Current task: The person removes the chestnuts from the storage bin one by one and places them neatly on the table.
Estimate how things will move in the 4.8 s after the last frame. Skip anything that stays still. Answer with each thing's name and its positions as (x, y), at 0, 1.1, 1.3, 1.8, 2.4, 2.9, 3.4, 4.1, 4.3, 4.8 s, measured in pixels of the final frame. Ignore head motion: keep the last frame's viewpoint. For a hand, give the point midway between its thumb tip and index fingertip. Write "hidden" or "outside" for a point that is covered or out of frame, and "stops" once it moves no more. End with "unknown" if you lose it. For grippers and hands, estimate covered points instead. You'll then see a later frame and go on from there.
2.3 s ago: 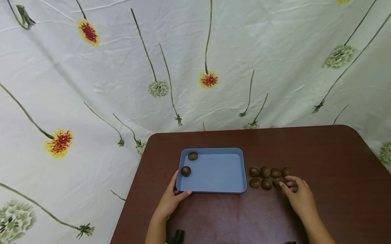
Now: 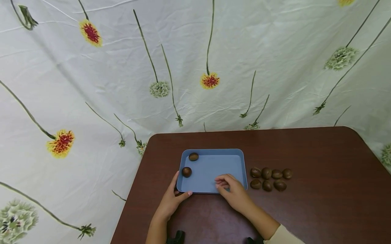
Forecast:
round brown chestnut: (187, 172) (187, 172) (187, 172) (187, 172) (187, 173) (189, 172) (194, 172) (201, 173) (205, 174) (216, 177)
right hand: (207, 182) (188, 177) (186, 175) (180, 172) (179, 173) (181, 173) (186, 171) (194, 172) (197, 173) (208, 176)

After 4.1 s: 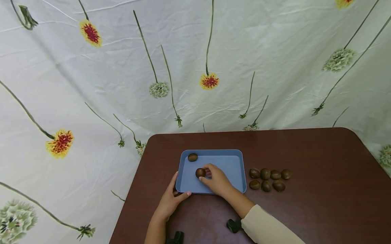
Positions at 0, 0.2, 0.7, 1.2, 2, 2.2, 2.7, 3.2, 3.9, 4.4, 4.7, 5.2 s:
round brown chestnut: (200, 174) (204, 174) (215, 177) (230, 178) (255, 181) (264, 180) (283, 180) (293, 183) stops
right hand: (193, 172) (196, 173) (207, 176) (222, 178) (247, 178) (256, 178) (275, 180) (286, 182) stops

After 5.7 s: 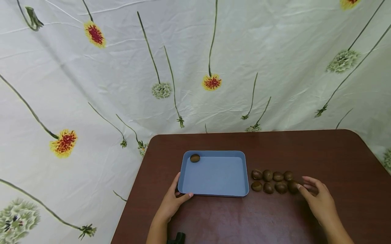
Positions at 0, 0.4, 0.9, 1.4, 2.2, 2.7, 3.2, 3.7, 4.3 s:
right hand: (292, 180) (284, 178) (266, 180) (249, 181) (222, 181) (211, 179) (204, 173) (197, 164) (191, 160)

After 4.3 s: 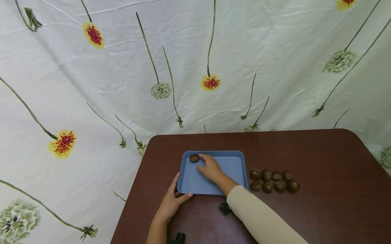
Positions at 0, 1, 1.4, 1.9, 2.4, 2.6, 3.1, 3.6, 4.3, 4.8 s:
oval brown chestnut: (194, 159) (190, 162) (189, 165) (189, 166) (190, 166) (190, 167) (192, 169) (199, 167) (218, 167) (237, 168)
right hand: (190, 160) (184, 162) (182, 164) (181, 165) (182, 166) (183, 166) (184, 169) (191, 167) (210, 167) (228, 167)

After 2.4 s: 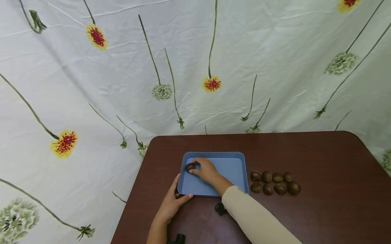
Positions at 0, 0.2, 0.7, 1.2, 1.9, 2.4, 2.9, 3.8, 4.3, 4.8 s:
oval brown chestnut: (191, 167) (191, 168) (193, 170) (200, 168) (218, 168) (237, 169) (265, 173) (306, 181) (308, 186) (306, 187)
right hand: (183, 167) (183, 167) (185, 170) (192, 168) (211, 168) (229, 168) (256, 171) (297, 180) (301, 183) (298, 183)

